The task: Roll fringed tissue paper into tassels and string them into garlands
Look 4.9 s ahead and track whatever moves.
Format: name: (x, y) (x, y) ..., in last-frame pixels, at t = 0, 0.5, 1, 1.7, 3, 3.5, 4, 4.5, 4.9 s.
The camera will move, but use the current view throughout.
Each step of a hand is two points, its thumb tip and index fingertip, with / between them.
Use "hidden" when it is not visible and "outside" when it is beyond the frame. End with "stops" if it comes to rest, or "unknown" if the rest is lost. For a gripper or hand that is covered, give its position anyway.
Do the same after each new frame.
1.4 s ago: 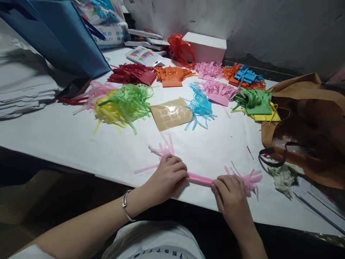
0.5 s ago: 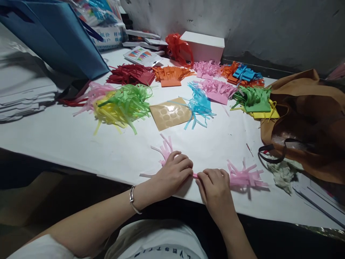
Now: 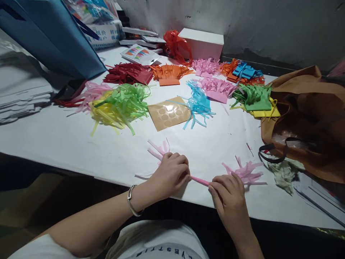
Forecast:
pink fringed tissue tassel: (199, 181) (201, 181) (203, 185) (222, 210) (252, 212) (261, 184) (258, 185) (250, 197) (225, 209)
left hand: (190, 174)/(188, 178) (192, 175)/(191, 181) (204, 187)/(202, 191) (242, 222)/(228, 219) (269, 190)/(266, 197) (271, 130)/(270, 132) (281, 130)/(281, 133) (274, 172)/(256, 175) (235, 183)/(225, 185)
right hand: (213, 186)/(210, 188) (212, 185)/(207, 183) (211, 188)/(206, 188) (244, 218)/(236, 214) (263, 199)/(251, 199) (274, 177)/(258, 180) (273, 178)/(257, 181) (264, 188)/(252, 187) (230, 193)/(219, 200)

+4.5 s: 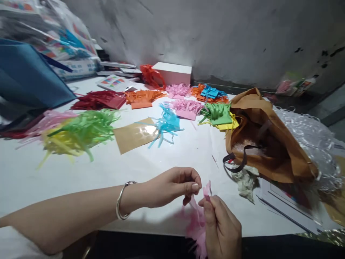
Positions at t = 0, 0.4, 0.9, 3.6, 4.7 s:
pink fringed tissue tassel: (199, 218) (179, 232) (175, 241) (51, 127) (51, 127)
light blue fringed tissue tassel: (168, 122) (168, 122) (168, 122) (167, 130) (150, 190)
left hand: (205, 186)/(199, 191) (167, 205)/(166, 208) (153, 220)/(162, 217) (175, 119)/(172, 121) (157, 192)/(145, 185)
right hand: (208, 205)/(199, 205) (171, 218)/(163, 228) (159, 228)/(153, 236) (176, 159)/(169, 155) (166, 187)/(162, 189)

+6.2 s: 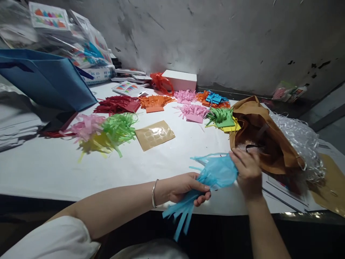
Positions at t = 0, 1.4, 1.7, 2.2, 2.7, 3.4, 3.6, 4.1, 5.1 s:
light blue fringed tissue tassel: (213, 176) (179, 190) (181, 193) (176, 202) (180, 192) (183, 183) (183, 182) (180, 180) (180, 186)
left hand: (212, 192)/(210, 196) (169, 201)/(178, 198) (170, 203)/(180, 198) (163, 215)/(174, 211) (169, 201)/(179, 197) (174, 178)/(170, 186) (173, 176)/(169, 182) (171, 176)/(169, 181) (168, 179)/(163, 185)
right hand: (238, 161)/(229, 154) (214, 180)/(204, 173) (227, 200)/(225, 178) (179, 192)/(177, 166) (232, 172)/(232, 162) (192, 180)/(192, 182) (191, 177)/(192, 180) (188, 192)/(180, 185) (192, 182)/(194, 189)

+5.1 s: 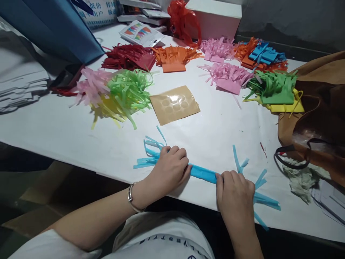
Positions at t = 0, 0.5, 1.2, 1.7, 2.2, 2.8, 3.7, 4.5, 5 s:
light blue fringed tissue tassel: (203, 174) (204, 174) (203, 177) (198, 173) (204, 176) (201, 169) (211, 192) (232, 193) (228, 195)
left hand: (190, 164)/(183, 169) (195, 175)/(196, 172) (191, 168)/(187, 171) (193, 173)/(194, 176) (194, 168)/(192, 173) (198, 173)/(195, 176) (257, 242)/(254, 238) (325, 138)/(319, 144) (313, 126)/(310, 127)
right hand: (220, 174)/(221, 182) (205, 182)/(203, 178) (217, 179)/(217, 180) (202, 179)/(199, 180) (220, 181)/(218, 185) (210, 179)/(207, 180) (254, 234)/(259, 242) (310, 204)/(282, 202) unknown

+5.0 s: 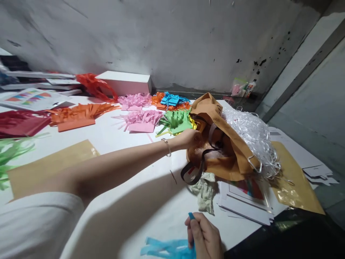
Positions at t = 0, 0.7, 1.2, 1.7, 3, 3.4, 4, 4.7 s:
stack of blue fringed tissue: (171, 99) (171, 99) (171, 99) (171, 99) (166, 99) (170, 101) (109, 129) outside
left hand: (201, 145)/(201, 146) outside outside outside unknown

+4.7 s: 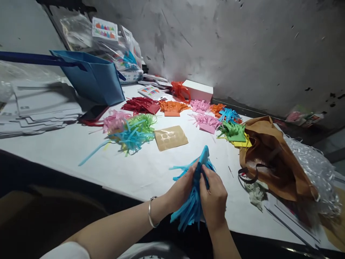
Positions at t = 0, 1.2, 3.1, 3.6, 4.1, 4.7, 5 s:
stack of blue fringed tissue: (197, 187) (198, 187) (190, 111) (193, 114) stops
light blue fringed tissue sheet: hidden hidden hidden (228, 187) (218, 206) (207, 199) (219, 195)
left hand: (194, 165)/(206, 160) (201, 177)/(204, 170) (190, 104)/(190, 104) (249, 147)/(232, 169) (226, 187)/(215, 197) (206, 227)/(214, 228) (208, 227)/(215, 231)
right hand: (203, 175)/(200, 167) (202, 178)/(203, 173) unknown

